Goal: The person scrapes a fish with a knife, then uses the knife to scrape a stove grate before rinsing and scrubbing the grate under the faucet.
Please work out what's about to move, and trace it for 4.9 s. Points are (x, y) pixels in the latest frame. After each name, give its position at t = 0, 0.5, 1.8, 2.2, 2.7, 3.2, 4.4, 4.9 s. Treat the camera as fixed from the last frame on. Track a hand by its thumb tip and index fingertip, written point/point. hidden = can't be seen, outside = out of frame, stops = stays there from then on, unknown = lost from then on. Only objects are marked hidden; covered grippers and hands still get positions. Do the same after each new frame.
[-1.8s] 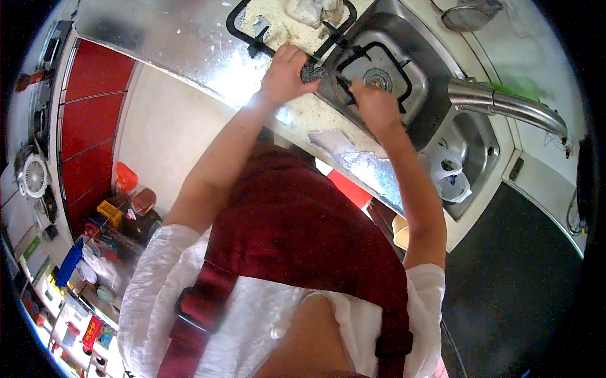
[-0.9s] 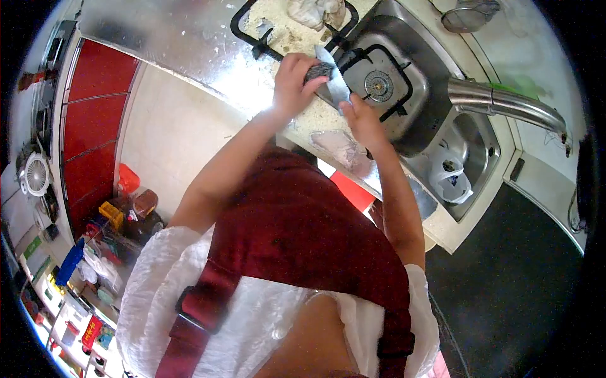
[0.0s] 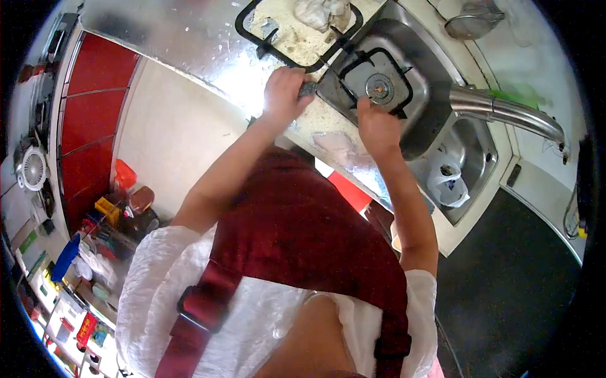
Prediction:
kitchen knife with black handle: (351, 94) (365, 84) (343, 101) (323, 105) (307, 100) (289, 83) (279, 77) (289, 89)
steel wool scrubber: (306, 89) (306, 88) (261, 72) (258, 56) (261, 59) (264, 59) hidden (254, 53)
black square stove grate: (299, 24) (299, 24) (299, 24) (295, 24) (293, 25) (294, 25) (291, 16) (292, 13)
left hand: (311, 94)/(305, 81) (310, 93)/(304, 79) (269, 74)/(262, 61) (264, 61)/(259, 45) (265, 65)/(260, 53) (267, 62)/(259, 50) (264, 66)/(258, 53) (255, 60)/(262, 38)
right hand: (366, 111)/(368, 109) (374, 106)/(377, 105) (349, 118)/(356, 119) (327, 122)/(332, 127) (307, 116)/(311, 117) (287, 94)/(294, 97) (273, 90)/(280, 97) (285, 115)/(296, 119)

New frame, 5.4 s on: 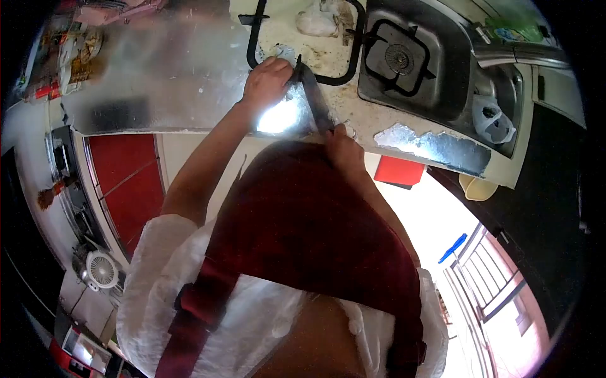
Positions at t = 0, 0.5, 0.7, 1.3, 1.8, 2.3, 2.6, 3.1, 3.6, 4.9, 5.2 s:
kitchen knife with black handle: (319, 108) (325, 100) (343, 111) (325, 99) (328, 105) (341, 109) (326, 104) (326, 104) (354, 92) (389, 60) (391, 74)
steel wool scrubber: hidden hidden hidden hidden hidden hidden hidden hidden (309, 79) (298, 75) (296, 78)
black square stove grate: (306, 33) (314, 27) (315, 25) (316, 25) (316, 28) (315, 28) (316, 27) (316, 26) (315, 28) (314, 32) (322, 35)
left hand: (285, 81)/(287, 74) (294, 81)/(297, 74) (301, 79)/(301, 68) (301, 75)/(302, 67) (300, 79)/(301, 65) (301, 78)/(302, 66) (301, 78)/(300, 64) (302, 78)/(301, 63) (322, 79)/(306, 66) (300, 75)/(292, 62) (298, 78)/(293, 66)
right hand: (327, 134)/(338, 132) (326, 128)/(331, 124) (341, 146)/(346, 130) (322, 129)/(332, 124) (328, 132)/(339, 133) (343, 135)/(350, 135) (328, 126)/(334, 126) (329, 130)/(338, 127) (363, 126)/(366, 106) (403, 82)/(402, 65) (411, 98)/(407, 78)

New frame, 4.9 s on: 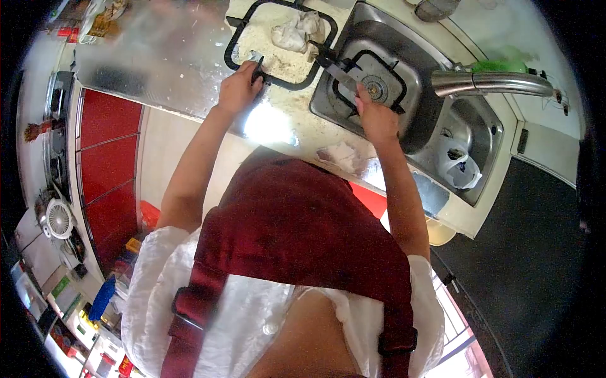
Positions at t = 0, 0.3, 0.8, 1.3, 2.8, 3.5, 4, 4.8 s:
kitchen knife with black handle: (347, 80) (343, 92) (337, 92) (337, 97) (365, 67) (336, 84) (339, 83) (329, 91)
steel wool scrubber: (257, 78) (254, 81) (254, 81) (253, 81) (230, 93) stops
left hand: (259, 79)/(256, 67) (256, 82)/(256, 70) (257, 85)/(257, 72) (256, 84)/(257, 72) (312, 82)/(316, 75) (300, 87)/(300, 75) stops
right hand: (355, 102)/(358, 87) (358, 118)/(358, 99) (351, 121)/(349, 101) (350, 117)/(353, 100) (374, 83)/(381, 83) (347, 96)/(357, 101) (349, 94)/(358, 98) (338, 107)/(351, 108)

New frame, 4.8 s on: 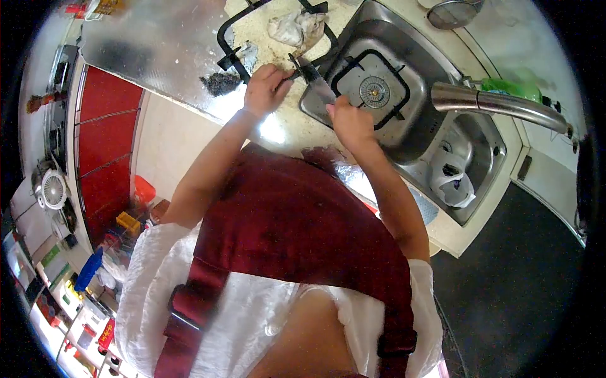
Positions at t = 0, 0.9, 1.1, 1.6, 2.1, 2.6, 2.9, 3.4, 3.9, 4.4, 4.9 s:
kitchen knife with black handle: (322, 90) (324, 92) (335, 89) (320, 85) (331, 85) (320, 88) (335, 89) (318, 89) (347, 97) (327, 101) (326, 97)
left hand: (290, 84)/(290, 75) (291, 83)/(289, 76) (291, 83)/(287, 78) (292, 76)/(287, 75) (294, 78)/(289, 75) (292, 76)/(288, 72) (292, 80)/(289, 74) (293, 81)/(289, 71) (298, 101)/(285, 79) (273, 85)/(265, 77) (270, 81)/(262, 71)
right hand: (328, 108)/(343, 110) (331, 105)/(339, 101) (339, 101)/(346, 99) (330, 100)/(343, 102) (338, 101)/(353, 105) (326, 103)/(333, 107) (339, 101)/(350, 106) (326, 102)/(339, 107) (349, 121)/(353, 102) (341, 129)/(338, 107) (340, 119)/(338, 98)

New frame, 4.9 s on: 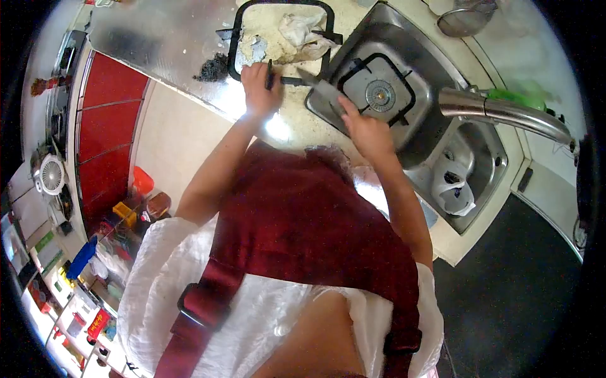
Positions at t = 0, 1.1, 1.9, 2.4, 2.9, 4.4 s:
kitchen knife with black handle: (332, 95) (346, 87) (344, 82) (345, 70) (343, 62) (342, 63)
crumpled stained white rag: (305, 35) (303, 29) (284, 26) stops
left hand: (277, 76)/(270, 66) (318, 76)/(319, 55) (312, 100)/(322, 79) (308, 95)/(319, 78) (308, 91)/(320, 78) (313, 95)/(322, 75)
right hand: (346, 119)/(344, 98) (362, 111)/(361, 92) (361, 104)/(359, 86) (363, 89)/(361, 74) (359, 82)/(360, 66) (357, 82)/(359, 62)

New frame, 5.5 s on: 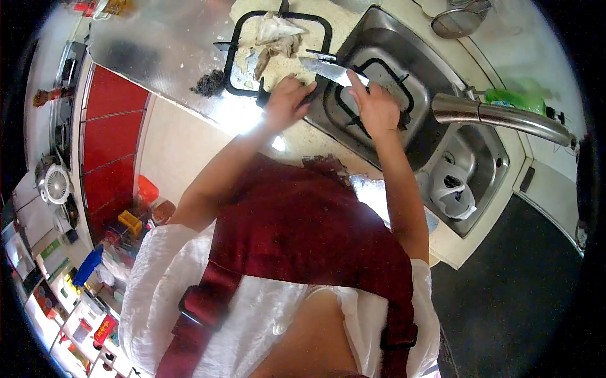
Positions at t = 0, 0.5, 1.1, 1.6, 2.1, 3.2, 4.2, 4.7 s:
kitchen knife with black handle: (338, 75) (322, 69) (337, 73) (343, 70) (331, 84) (325, 84) (320, 93) (348, 75)
left hand: (307, 106)/(315, 84) (306, 106)/(315, 84) (305, 106)/(315, 87) (305, 106)/(315, 87) (306, 106)/(315, 87) (307, 107)/(309, 94) (293, 114)/(290, 111) (316, 106)/(312, 85)
right hand: (353, 93)/(350, 74) (336, 86)/(336, 69) (352, 97)/(355, 77) (371, 87)/(371, 82) (357, 96)/(359, 94) (344, 94)/(349, 91) (338, 108)/(340, 104) (353, 97)/(360, 99)

